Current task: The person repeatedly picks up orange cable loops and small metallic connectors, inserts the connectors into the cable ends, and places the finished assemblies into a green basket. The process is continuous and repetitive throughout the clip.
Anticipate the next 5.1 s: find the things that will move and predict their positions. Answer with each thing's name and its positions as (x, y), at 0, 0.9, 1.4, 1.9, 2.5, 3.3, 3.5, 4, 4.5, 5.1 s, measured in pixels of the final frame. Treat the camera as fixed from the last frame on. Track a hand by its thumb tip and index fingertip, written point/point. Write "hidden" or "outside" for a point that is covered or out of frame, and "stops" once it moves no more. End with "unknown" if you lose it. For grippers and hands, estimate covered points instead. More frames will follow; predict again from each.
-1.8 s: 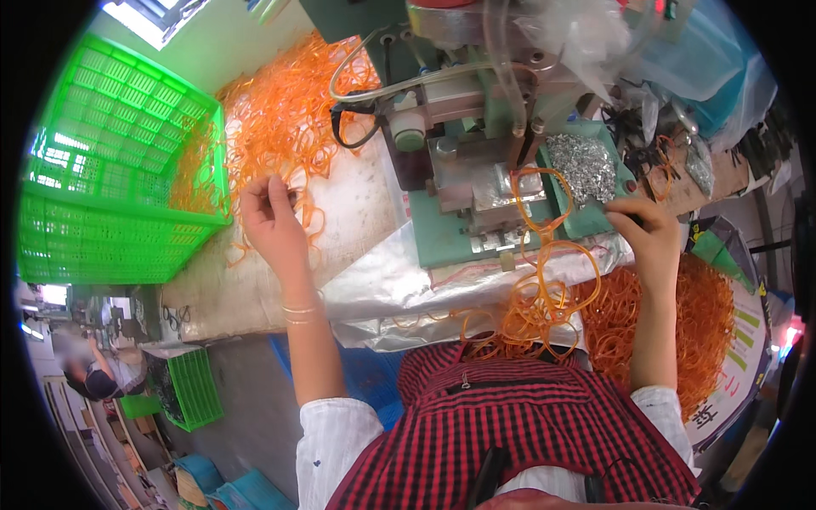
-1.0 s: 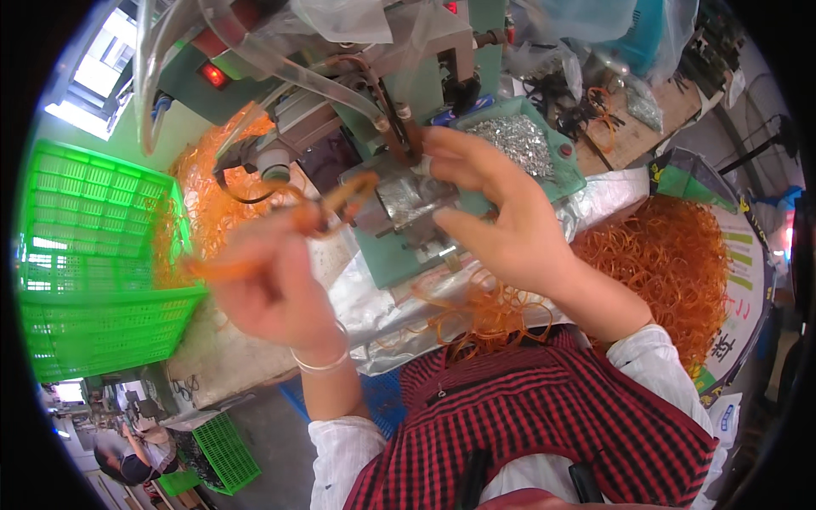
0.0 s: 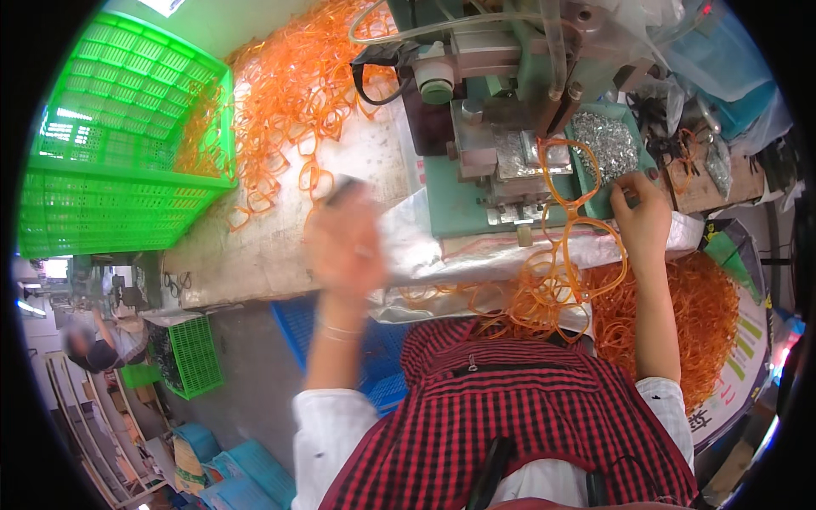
orange eyeglass frame: hidden (273, 174) (355, 160) (579, 216) (583, 213) (575, 209) (575, 209) (575, 209) hidden hidden
orange eyeglass frame: hidden (252, 232) (252, 232) (252, 232) (252, 232) (277, 235) (282, 219) (364, 174) (488, 161) (587, 206)
left hand: (364, 216)/(371, 211) (272, 157)/(268, 157) (341, 159)/(336, 156) (531, 215)/(541, 217) (556, 222)/(565, 223) (291, 238)/(286, 235) (294, 218)/(290, 214) (352, 176)/(349, 173) (485, 181)/(481, 167) (562, 224)/(575, 223)
right hand: (618, 188)/(621, 186) (653, 204)/(656, 195) (549, 131)/(556, 89) (610, 182)/(602, 150) (607, 187)/(609, 182) (634, 182)/(632, 169) (648, 212)/(649, 198) (547, 131)/(556, 87) (593, 168)/(586, 122) (620, 192)/(624, 189)

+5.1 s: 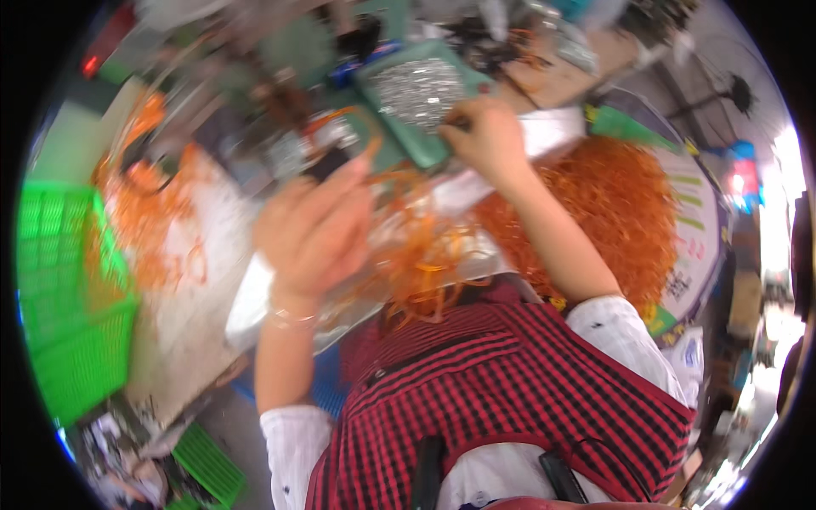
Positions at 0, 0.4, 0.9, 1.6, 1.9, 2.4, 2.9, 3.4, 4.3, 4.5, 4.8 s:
orange eyeglass frame: (372, 172) (353, 183) (353, 183) (353, 183) hidden hidden hidden hidden hidden hidden hidden
orange eyeglass frame: hidden hidden (130, 283) (190, 240) (143, 165) (357, 174) (358, 174) (351, 189) (351, 189) (351, 189) hidden
orange eyeglass frame: hidden hidden hidden hidden hidden hidden hidden (141, 257) (206, 233) (153, 221) (173, 211)
left hand: (373, 199)/(374, 194) (188, 227)/(172, 232) (134, 288)/(137, 294) (185, 238)/(184, 239) (132, 194)/(115, 190) (353, 201)/(354, 200) (365, 215)/(364, 206) (155, 239)/(146, 255) (199, 231)/(197, 234) (143, 236)/(135, 237) (180, 222)/(169, 221)
right hand: (457, 128)/(461, 123) (458, 102)/(455, 83) (443, 112)/(438, 101) (324, 122)/(324, 74) (302, 126)/(299, 80) (449, 121)/(433, 104) (442, 126)/(447, 126) (407, 100)/(401, 92) (320, 123)/(325, 78) (307, 130)/(303, 83) (348, 161)/(317, 98)

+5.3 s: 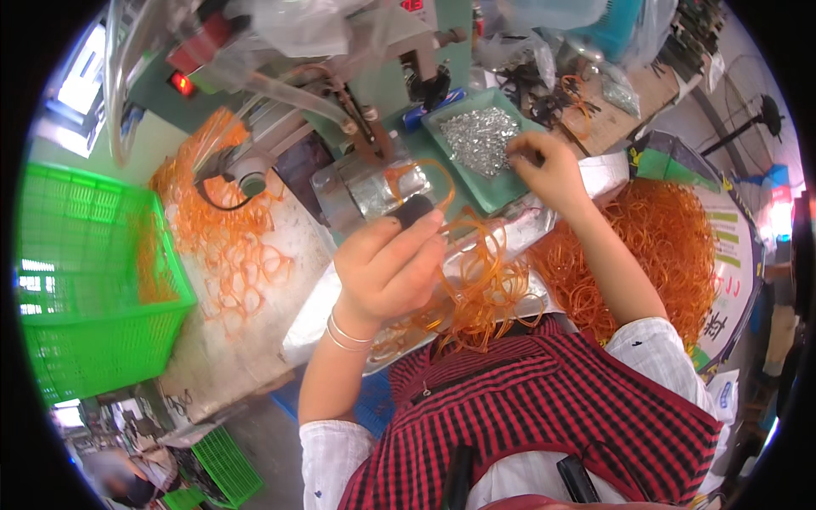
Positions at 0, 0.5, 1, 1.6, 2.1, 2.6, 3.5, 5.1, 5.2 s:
orange eyeglass frame: hidden hidden hidden (272, 252) (237, 203) (436, 220) (460, 217) hidden hidden
orange eyeglass frame: hidden hidden hidden hidden hidden hidden (235, 316) (268, 231) (302, 239)
left hand: (428, 234)/(437, 237) (382, 292)/(375, 285) (241, 247)/(234, 245) (260, 244)/(259, 247) (236, 217)/(216, 213) (431, 238)/(434, 237) (247, 324)/(240, 318) (267, 218)/(255, 213) (302, 241)/(294, 236)
right hand: (517, 161)/(511, 152) (494, 139)/(500, 135) (533, 155)/(529, 144) (404, 160)/(403, 115) (405, 181)/(389, 132) (520, 139)/(511, 125) (493, 141)/(487, 134) (414, 186)/(400, 131) (423, 187)/(404, 131)

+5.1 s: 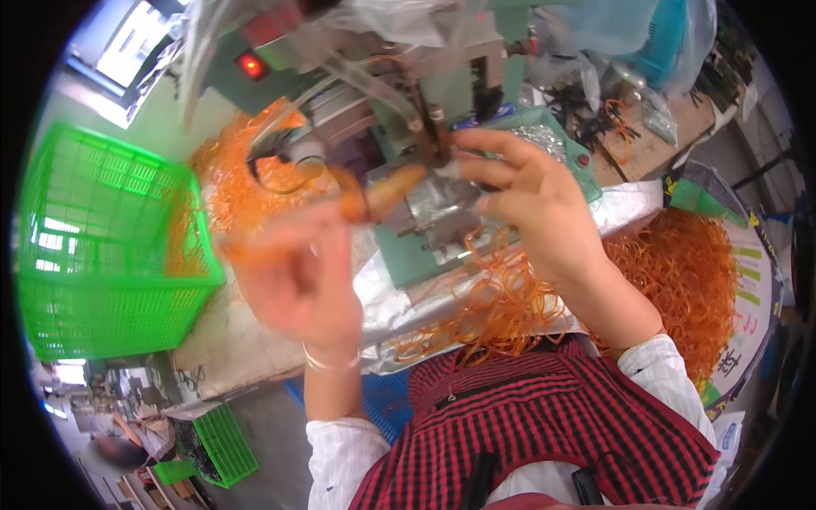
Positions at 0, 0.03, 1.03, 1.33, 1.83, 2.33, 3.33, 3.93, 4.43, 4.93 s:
orange eyeglass frame: (329, 213) (364, 224) (482, 229) (482, 229) (482, 229) (482, 229) hidden hidden hidden hidden
orange eyeglass frame: hidden hidden hidden (255, 280) (282, 261) (296, 244) (487, 225) stops
orange eyeglass frame: hidden hidden hidden hidden hidden hidden hidden hidden (274, 257) (287, 222)
left hand: (328, 201)/(318, 194) (361, 227)/(355, 221) (265, 281)/(249, 267) (266, 296)/(263, 288) (286, 248)/(289, 250) (294, 247)/(290, 239) (481, 240)/(484, 244) (309, 284)/(298, 275) (282, 253)/(275, 250) (291, 219)/(283, 220)
right hand: (469, 190)/(458, 136) (477, 192)/(462, 136) (536, 132)/(539, 124) (520, 151)/(518, 140) (552, 187)/(552, 175) (454, 170)/(454, 129) (557, 164)/(553, 149) (546, 159)/(546, 151) (582, 185)/(582, 175) (469, 161)/(467, 128)

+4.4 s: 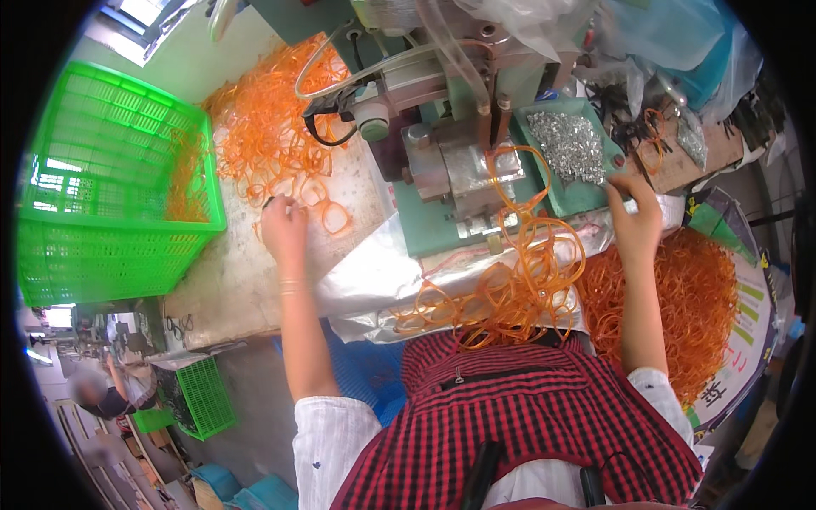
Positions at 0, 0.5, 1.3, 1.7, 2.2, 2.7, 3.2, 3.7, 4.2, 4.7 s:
orange eyeglass frame: (283, 208) (307, 170) (517, 219) (532, 208) (524, 213) (524, 213) (524, 213) hidden hidden hidden
orange eyeglass frame: hidden (290, 227) (290, 227) (290, 227) (290, 227) (276, 221) (302, 197) (342, 110) (539, 210) (532, 212)
left hand: (292, 204)/(286, 200) (312, 168)/(303, 167) (485, 233)/(489, 221) (509, 223)/(522, 222) (468, 325)/(465, 293) (282, 212)/(277, 223) (306, 185)/(304, 186) (314, 137)/(307, 124) (506, 227)/(516, 231) (508, 226)/(519, 228)
right hand: (614, 189)/(615, 179) (516, 139)/(518, 105) (576, 185)/(566, 164) (596, 174)/(593, 163) (588, 170)/(588, 162) (589, 164)/(588, 153) (553, 161)/(552, 137) (494, 144)/(494, 96) (588, 185)/(577, 165) (580, 177)/(579, 175)

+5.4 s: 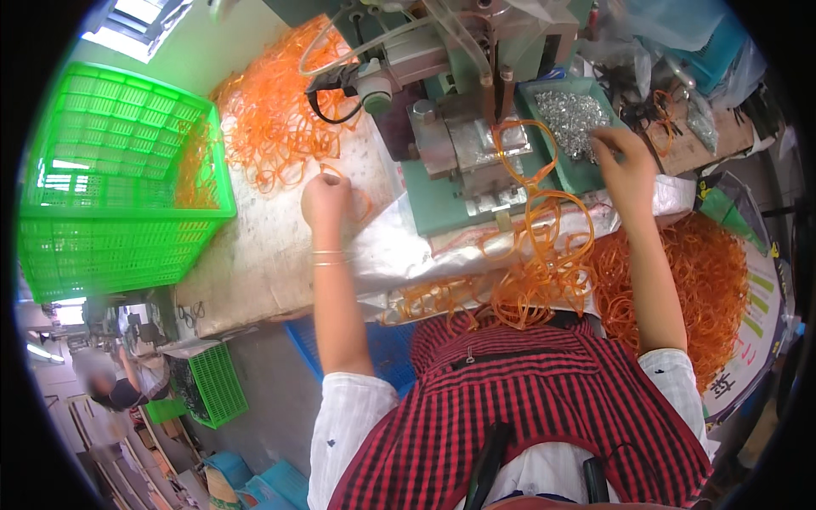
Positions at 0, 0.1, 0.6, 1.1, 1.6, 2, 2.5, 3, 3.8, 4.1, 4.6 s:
orange eyeglass frame: (344, 191) (311, 186) (303, 193) (340, 127) (533, 203) (543, 187) (535, 192) (535, 192) (535, 192) hidden hidden
orange eyeglass frame: hidden hidden hidden hidden hidden hidden hidden (252, 161) (308, 152) (342, 81) (539, 188)
left hand: (336, 179)/(328, 185) (307, 171)/(302, 177) (287, 181)/(286, 185) (305, 138)/(293, 133) (501, 210)/(510, 210) (519, 202)/(528, 202) (366, 207)/(347, 186) (265, 161)/(261, 164) (287, 166)/(290, 155) (320, 96)/(308, 82) (526, 202)/(534, 204)
right hand: (603, 145)/(601, 135) (640, 176)/(641, 164) (586, 149)/(580, 131) (499, 120)/(498, 75) (604, 172)/(598, 151) (599, 169)/(603, 163) (594, 136)/(595, 128) (586, 160)/(588, 158) (545, 121)/(543, 98) (500, 117)/(504, 74) (607, 159)/(595, 142)

